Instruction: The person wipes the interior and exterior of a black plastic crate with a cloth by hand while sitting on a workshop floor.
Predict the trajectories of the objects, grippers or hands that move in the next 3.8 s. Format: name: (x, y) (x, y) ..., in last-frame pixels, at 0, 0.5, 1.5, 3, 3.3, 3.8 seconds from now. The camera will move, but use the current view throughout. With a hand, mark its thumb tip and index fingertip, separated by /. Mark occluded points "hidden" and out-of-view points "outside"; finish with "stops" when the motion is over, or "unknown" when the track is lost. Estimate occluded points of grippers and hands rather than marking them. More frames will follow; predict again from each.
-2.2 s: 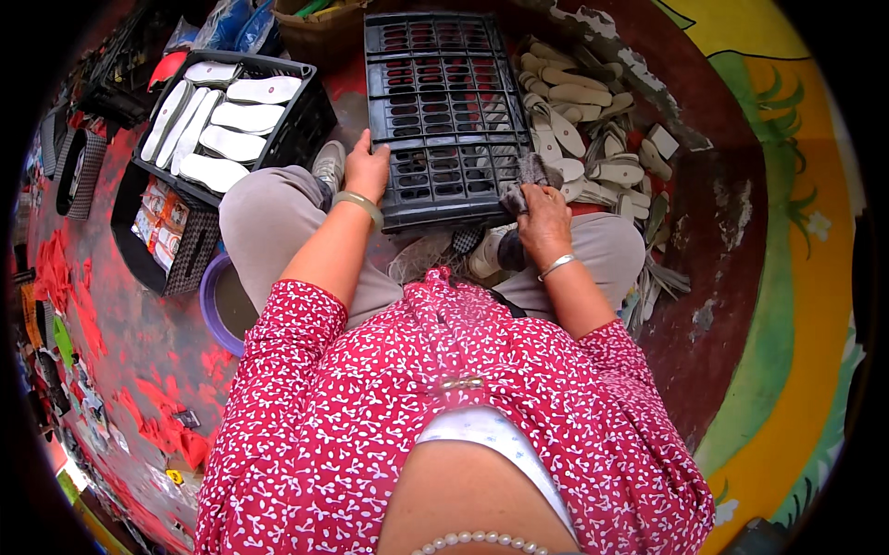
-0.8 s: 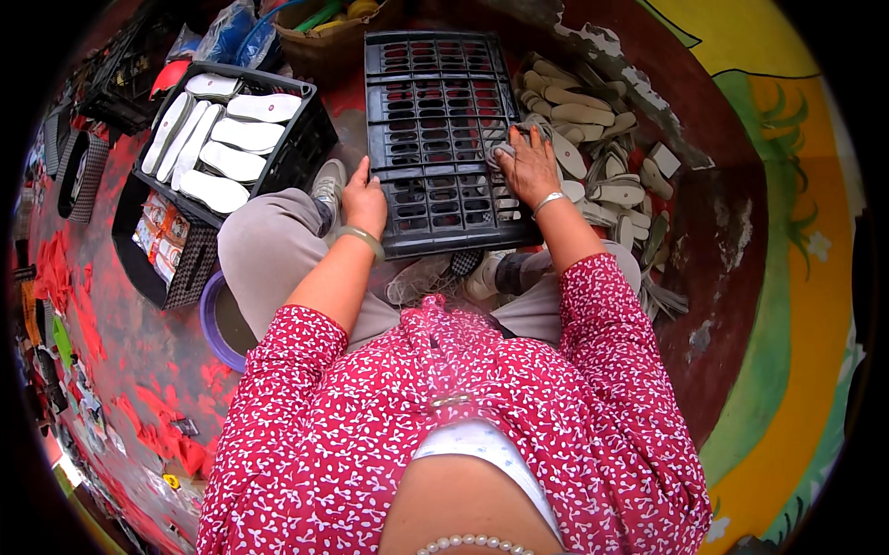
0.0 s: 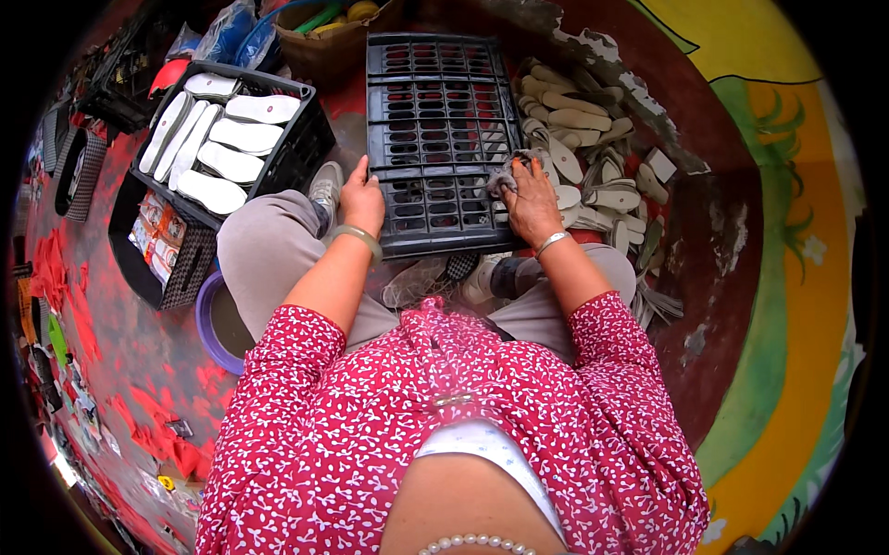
grey cleaning cloth: (511, 171) (510, 159) (506, 150) (492, 106) (494, 108) (488, 77)
right hand: (508, 188)/(519, 160) (511, 157)/(527, 134) (507, 155)/(522, 131) (491, 112)/(500, 92) (499, 120)/(500, 105) (497, 86)/(500, 72)

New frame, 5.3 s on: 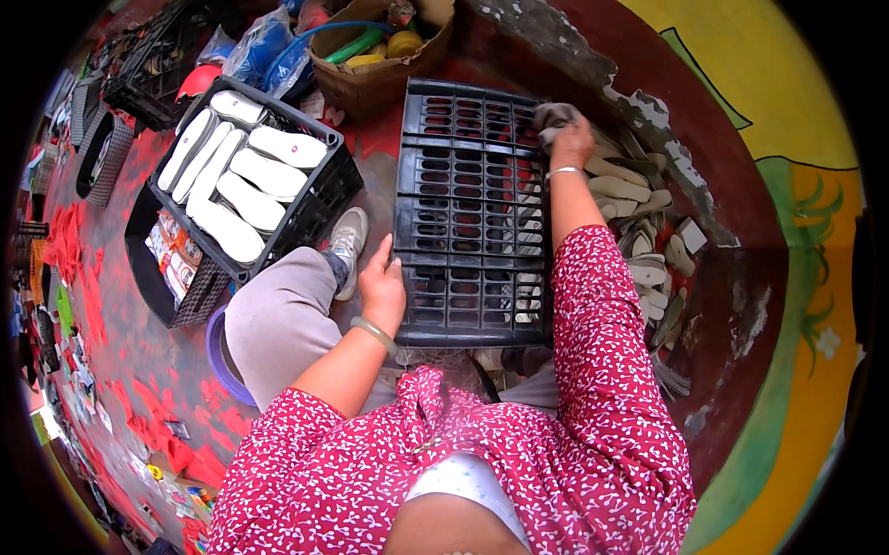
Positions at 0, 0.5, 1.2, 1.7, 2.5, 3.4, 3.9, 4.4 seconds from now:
grey cleaning cloth: (554, 121) (486, 84) (417, 108) (432, 225) (507, 234) (543, 290) (536, 256) (532, 295)
left hand: (396, 260)/(389, 235) (398, 265)/(389, 240) (402, 250)/(393, 226) (402, 239)/(397, 213) (380, 218)/(402, 210) (408, 233)/(403, 204) (405, 235)/(399, 206) (402, 239)/(399, 211)
right hand: (569, 120)/(569, 109) (483, 88)/(477, 78) (419, 142)/(400, 117) (452, 282)/(427, 268) (479, 256)/(469, 238) (536, 333)/(541, 304) (532, 284)/(550, 248) (544, 332)/(552, 286)

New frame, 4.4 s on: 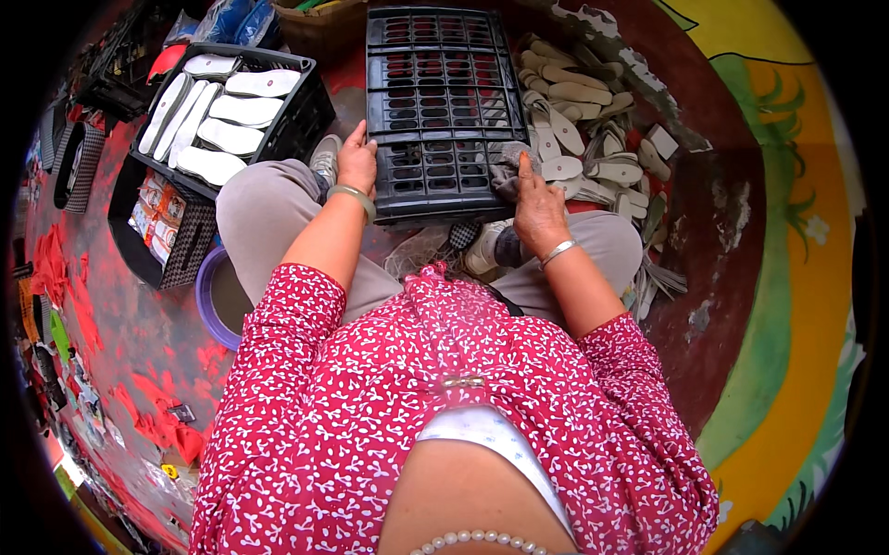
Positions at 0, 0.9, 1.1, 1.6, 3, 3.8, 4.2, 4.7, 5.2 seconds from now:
grey cleaning cloth: (508, 166) (517, 133) (537, 147) (558, 177) (523, 178) (511, 114) (513, 111) (515, 71) (509, 60)
right hand: (528, 203)/(526, 154) (524, 157)/(525, 128) (555, 147)/(550, 124) (580, 157)/(579, 149) (526, 167)/(525, 160) (520, 105)/(517, 99) (521, 104)/(518, 101) (517, 78)/(518, 66) (509, 71)/(502, 61)

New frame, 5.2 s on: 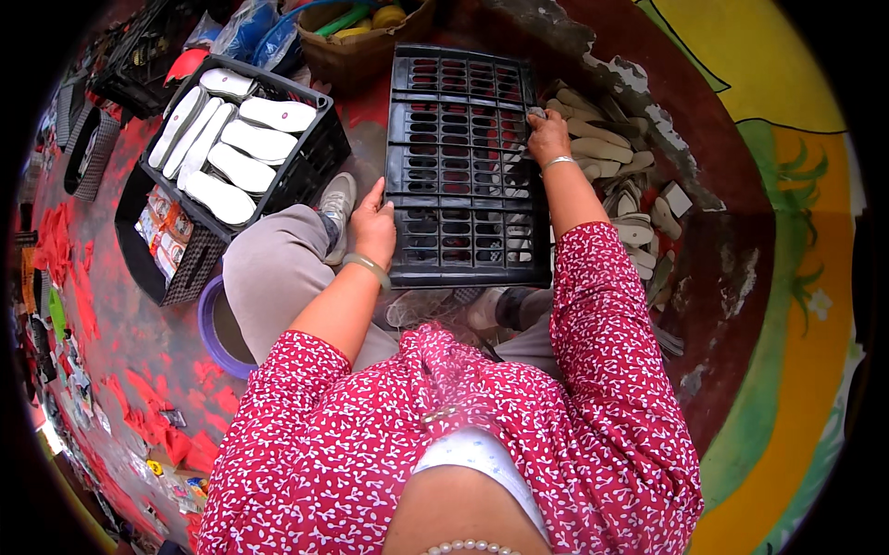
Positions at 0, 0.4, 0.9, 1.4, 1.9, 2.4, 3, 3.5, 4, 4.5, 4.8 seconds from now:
grey cleaning cloth: (536, 115) (543, 139) (540, 121) (541, 178) (525, 193) (412, 221) (435, 229) (518, 231) (427, 233) (477, 237) (595, 260)
left hand: (392, 203)/(385, 180) (396, 198)/(389, 176) (394, 199)/(387, 174) (385, 179)/(392, 165) (369, 174)/(395, 167) (363, 169)/(394, 164) (399, 184)/(396, 160) (395, 181)/(394, 157) (395, 185)/(391, 161) (395, 182)/(390, 158) (386, 183)/(381, 160)
right hand: (535, 128)/(528, 116) (539, 149)/(533, 140) (538, 135)/(532, 125) (553, 194)/(544, 182) (533, 206)/(521, 194) (398, 259)/(390, 239) (447, 285)/(427, 268) (549, 282)/(538, 267) (399, 284)/(393, 276) (501, 281)/(496, 267) (597, 261)/(595, 253)

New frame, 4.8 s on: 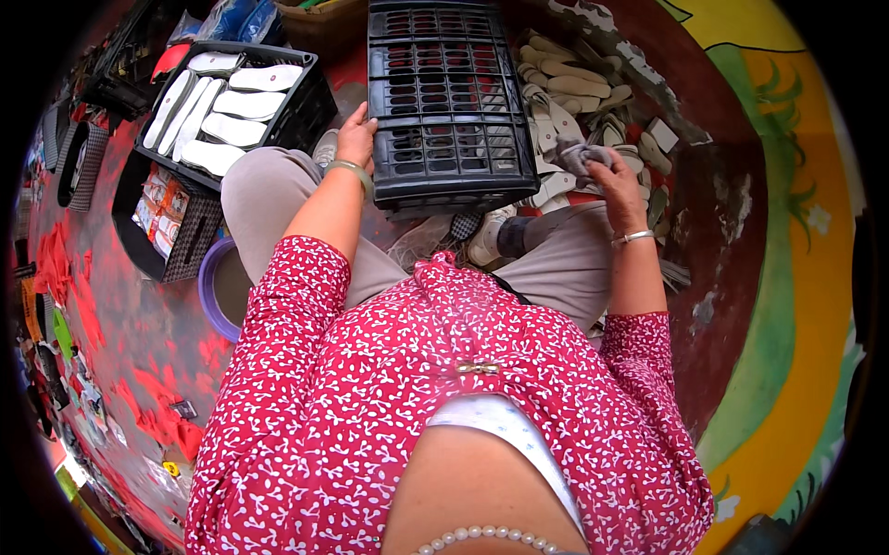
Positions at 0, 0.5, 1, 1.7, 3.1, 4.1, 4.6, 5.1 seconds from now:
grey cleaning cloth: (586, 161) (518, 130) (507, 79) (499, 48) (519, 192) (565, 20) (629, 3) (518, 9)
left hand: (376, 119)/(369, 102) (374, 126)/(365, 107) (376, 132)/(368, 112) (378, 136)/(369, 118) (359, 175)/(367, 190) (374, 43)/(365, 20) (393, 92)/(376, 48) (392, 95)/(385, 50)
right hand: (587, 160)/(585, 155) (522, 133)/(535, 125) (510, 79)/(519, 75) (498, 42)/(516, 45) (512, 197)/(509, 180) (565, 24)/(571, 16) outside (540, 28)/outside

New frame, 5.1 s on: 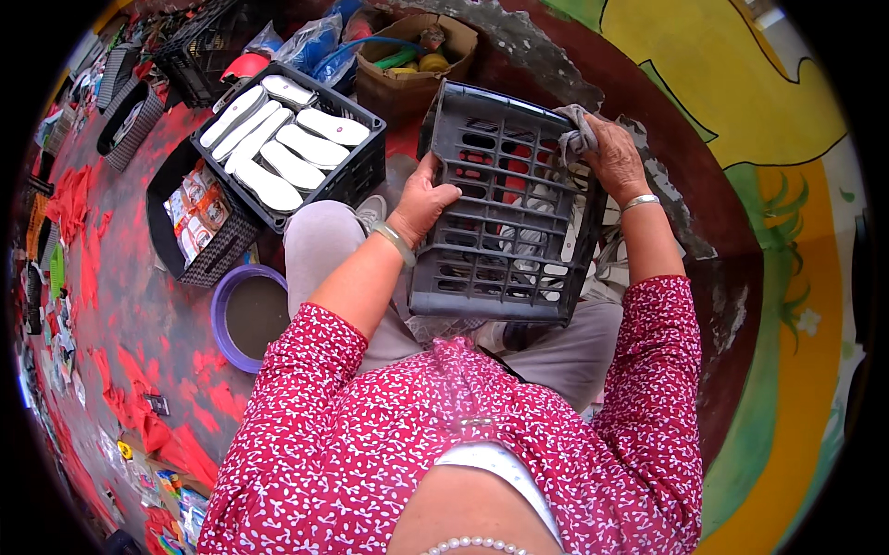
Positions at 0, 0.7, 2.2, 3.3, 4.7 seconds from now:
black slotted plastic crate: (506, 205) (510, 221) (509, 215) (513, 215) (515, 224)
grey cleaning cloth: (575, 130) (515, 118) (457, 109) (452, 148) (561, 136)
left hand: (459, 189)/(461, 145) (462, 192)/(460, 147) (461, 193)/(462, 154) (474, 199)/(456, 151) (471, 206)/(469, 160)
right hand: (590, 151)/(585, 114) (428, 131)/(435, 81) (461, 140)/(459, 113) (463, 167)/(452, 160) (532, 144)/(527, 135)

